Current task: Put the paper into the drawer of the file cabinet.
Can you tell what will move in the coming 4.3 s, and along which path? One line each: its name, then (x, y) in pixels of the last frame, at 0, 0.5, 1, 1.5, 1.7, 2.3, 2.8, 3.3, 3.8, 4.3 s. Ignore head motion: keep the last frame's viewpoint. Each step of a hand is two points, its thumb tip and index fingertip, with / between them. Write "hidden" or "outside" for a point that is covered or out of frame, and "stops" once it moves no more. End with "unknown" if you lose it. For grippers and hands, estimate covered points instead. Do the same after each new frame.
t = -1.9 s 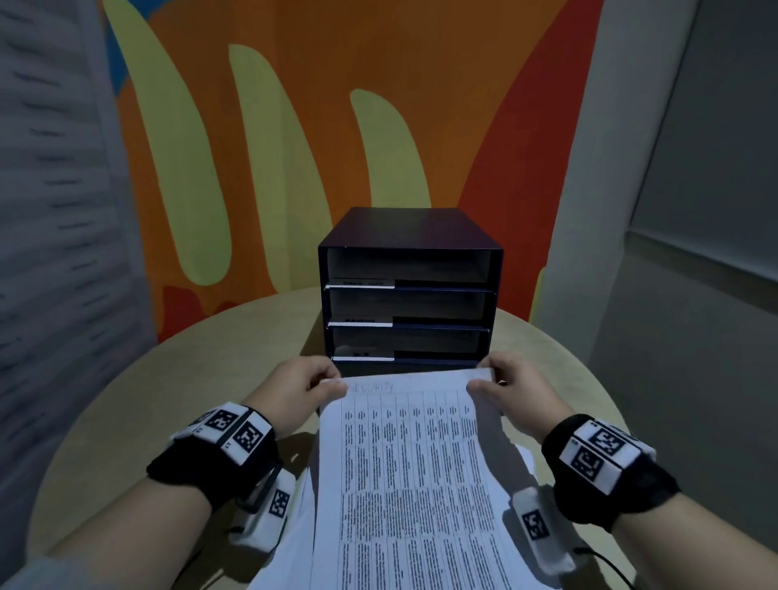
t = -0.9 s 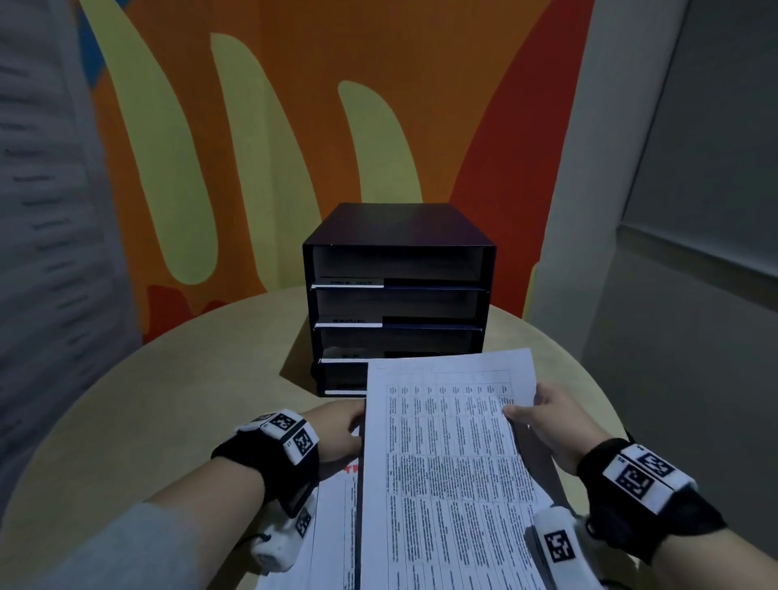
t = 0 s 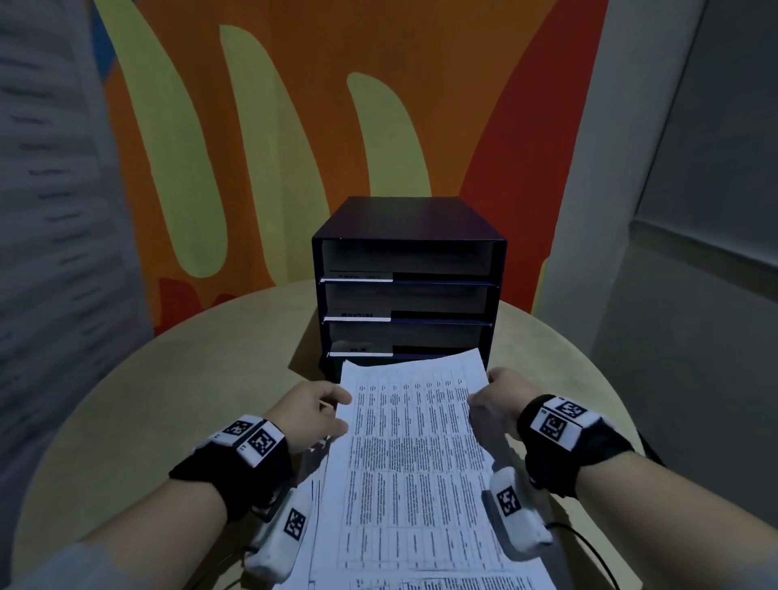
printed paper with faint pencil heading: (413, 460) (403, 442) (408, 403) (421, 390) (418, 385) (413, 375) hidden hidden hidden hidden
left hand: (342, 425)/(346, 403) (336, 416)/(343, 397) (377, 399)/(363, 379) (380, 405)/(406, 394) (368, 395)/(388, 389) (379, 381)/(391, 379) (396, 398)/(392, 389) (419, 380)/(385, 396) (420, 381)/(384, 390) (421, 381)/(384, 398)
right hand: (470, 400)/(473, 395) (462, 404)/(475, 399) (469, 391)/(465, 384) (463, 394)/(463, 385) (447, 387)/(451, 389) (439, 388)/(430, 392) (440, 395)/(441, 399) (445, 385)/(447, 391) (463, 394)/(466, 392) (462, 386)/(467, 390)

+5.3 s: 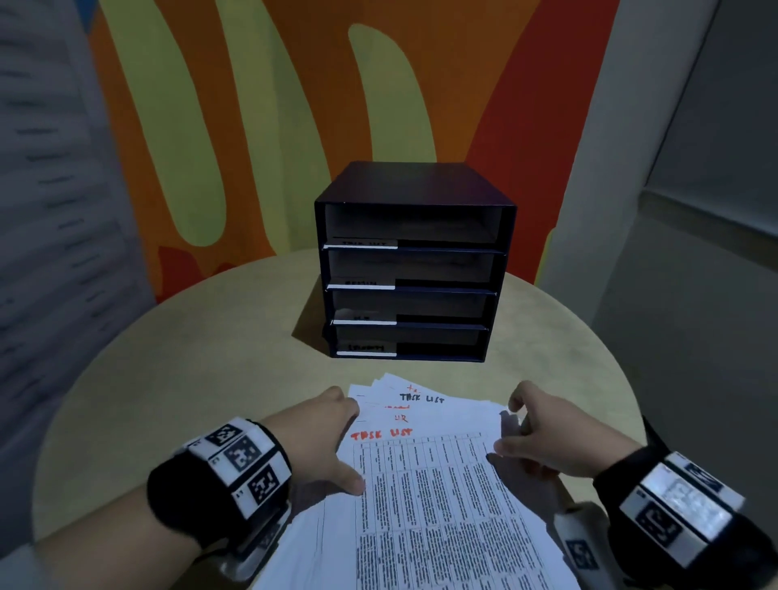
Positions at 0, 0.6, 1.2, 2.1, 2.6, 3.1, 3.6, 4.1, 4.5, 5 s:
printed paper marked TASK LIST in red: (432, 523) (424, 525) (408, 483) (415, 473) (417, 378) (414, 297) (408, 262) (423, 243) (421, 240) hidden
left hand: (367, 490)/(358, 425) (365, 474)/(355, 413) (334, 363)/(335, 374) (355, 413)/(373, 375) (332, 319)/(322, 295) (384, 390)/(412, 299) (377, 291)/(402, 265) (383, 243)/(402, 242) (405, 234)/(403, 245) (396, 237)/(394, 241)
right hand: (492, 449)/(510, 418) (489, 477)/(501, 425) (487, 404)/(505, 398) (487, 393)/(485, 400) (488, 359)/(476, 351) (479, 287)/(474, 291) (424, 291)/(438, 285) (480, 255)/(453, 253) (443, 242)/(444, 251) (449, 237)/(450, 242)

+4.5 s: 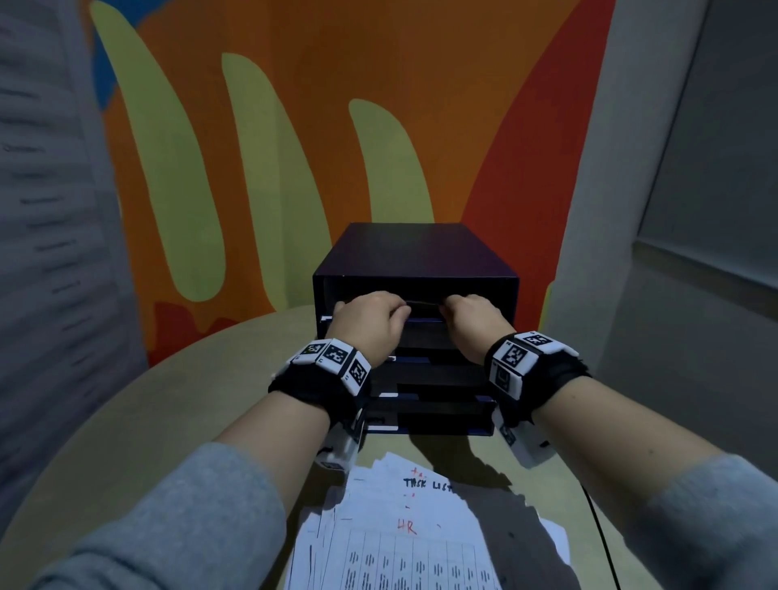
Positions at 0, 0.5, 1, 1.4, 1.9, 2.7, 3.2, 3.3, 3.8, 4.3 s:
printed paper marked HR in red: (411, 564) (411, 564) (411, 564) (411, 564) (411, 564) (411, 564) outside outside outside (409, 536)
left hand: (406, 306)/(405, 315) (397, 306)/(394, 308) (388, 310)/(382, 323) (393, 307)/(382, 329) (398, 306)/(381, 328) (389, 509)/(382, 458) (378, 578)/(369, 503) (378, 571)/(365, 505) (353, 464)/(349, 471) (326, 430)/(327, 419)
right hand: (445, 310)/(447, 319) (451, 305)/(452, 309) (454, 309)/(453, 317) (452, 317)/(458, 326) (444, 309)/(452, 324) (463, 504)/(465, 483) (470, 561)/(470, 519) (474, 552)/(474, 518) (470, 526)/(484, 514) (480, 459)/(492, 437)

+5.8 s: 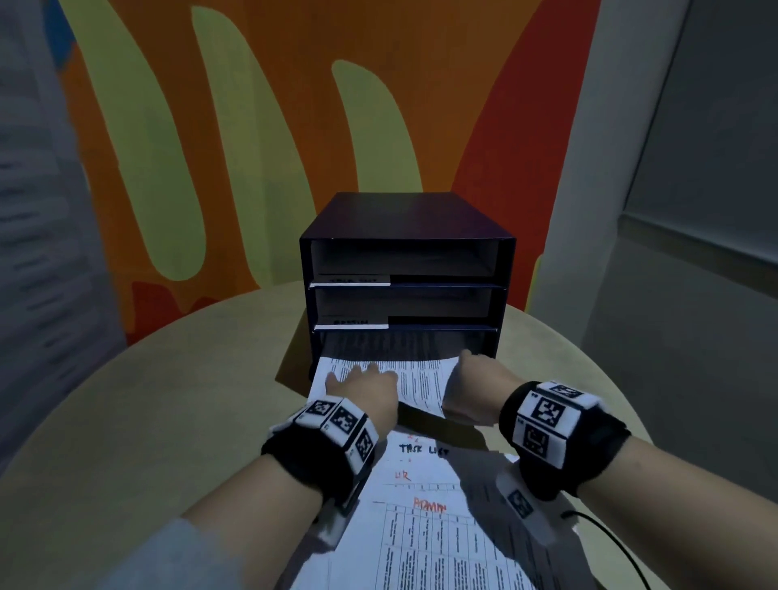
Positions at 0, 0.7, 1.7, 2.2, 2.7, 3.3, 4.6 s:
printed paper marked ADMIN in red: (435, 557) (435, 557) (435, 557) (435, 557) (435, 557) (435, 557) (417, 480)
left hand: (373, 409)/(384, 393) (365, 364)/(385, 357) (371, 367)/(372, 373) unknown
right hand: (447, 399)/(458, 386) (447, 360)/(428, 355) (437, 356)/(442, 364) (439, 355)/(443, 356) (441, 379)/(449, 373) (464, 412)/(472, 419) (473, 374)/(492, 377)

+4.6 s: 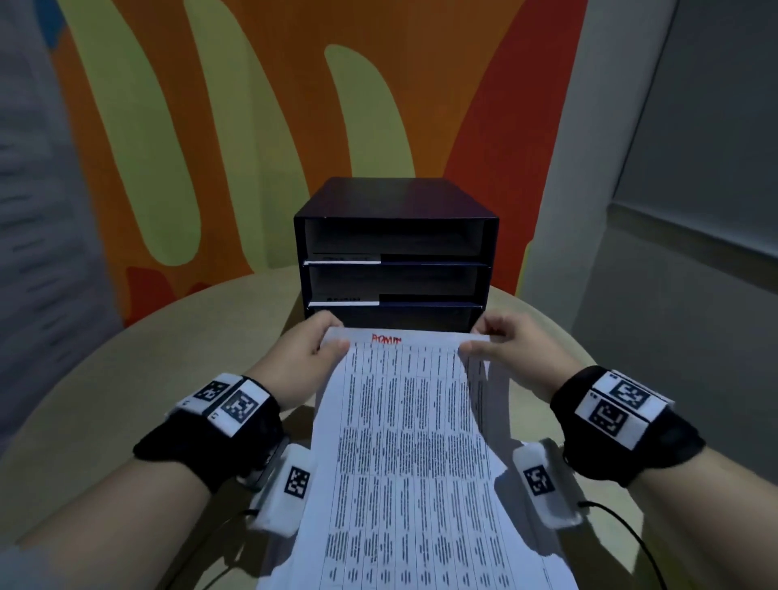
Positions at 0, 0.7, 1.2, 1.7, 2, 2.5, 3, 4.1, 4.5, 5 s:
printed paper marked ADMIN in red: (407, 453) (397, 447) (394, 454) (404, 366) (392, 341) (398, 325) (402, 309) hidden hidden hidden
left hand: (348, 332)/(348, 342) (334, 343)/(333, 347) (318, 397)/(320, 369) (398, 400)/(373, 308) (373, 468)/(396, 346) (362, 356)/(384, 312) (368, 312)/(384, 296) (360, 292)/(352, 313) stops
right hand: (456, 344)/(475, 347) (444, 363)/(451, 352) (452, 409)/(453, 399) (456, 329)/(455, 326) (448, 295)/(458, 310) (422, 329)/(436, 322) (431, 317)/(421, 325) (415, 291)/(418, 299) (417, 293)/(424, 310) (414, 292)/(422, 307)

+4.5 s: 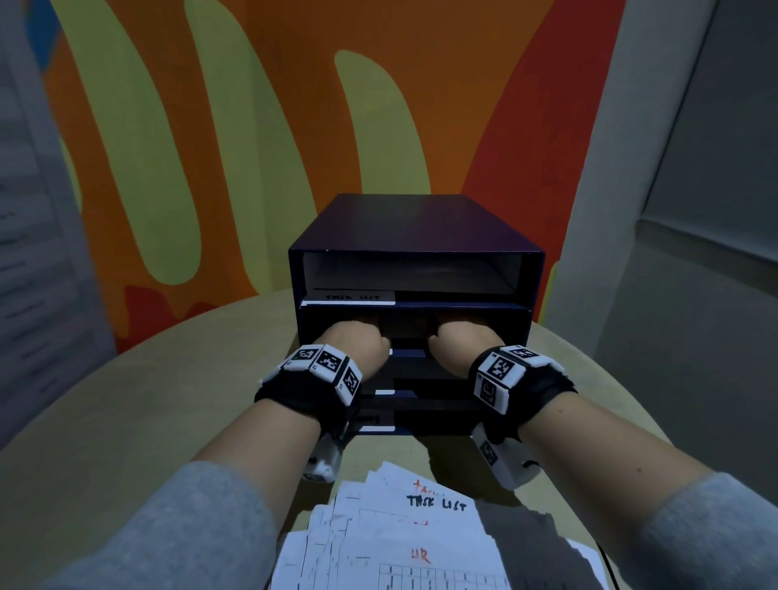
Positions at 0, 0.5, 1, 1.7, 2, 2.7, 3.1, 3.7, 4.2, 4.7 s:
printed paper marked HR in red: (428, 572) (428, 572) (428, 572) (428, 572) outside (407, 510) (410, 517) (402, 482) (408, 488) (395, 476)
left hand: (372, 334)/(358, 359) (375, 334)/(362, 361) (386, 378)/(375, 356) outside/(396, 531) outside/(384, 529) (325, 425)/(325, 434) (348, 504)/(333, 458) (330, 460)/(316, 466) (311, 396)/(322, 408) (286, 368)/(301, 385)
right hand: (438, 335)/(447, 357) (435, 333)/(444, 351) (464, 378)/(462, 365) outside/(492, 547) outside/(497, 553) (511, 458)/(529, 440) (480, 497)/(480, 474) (494, 485)/(492, 476) (519, 472)/(510, 468) (513, 449)/(508, 427)

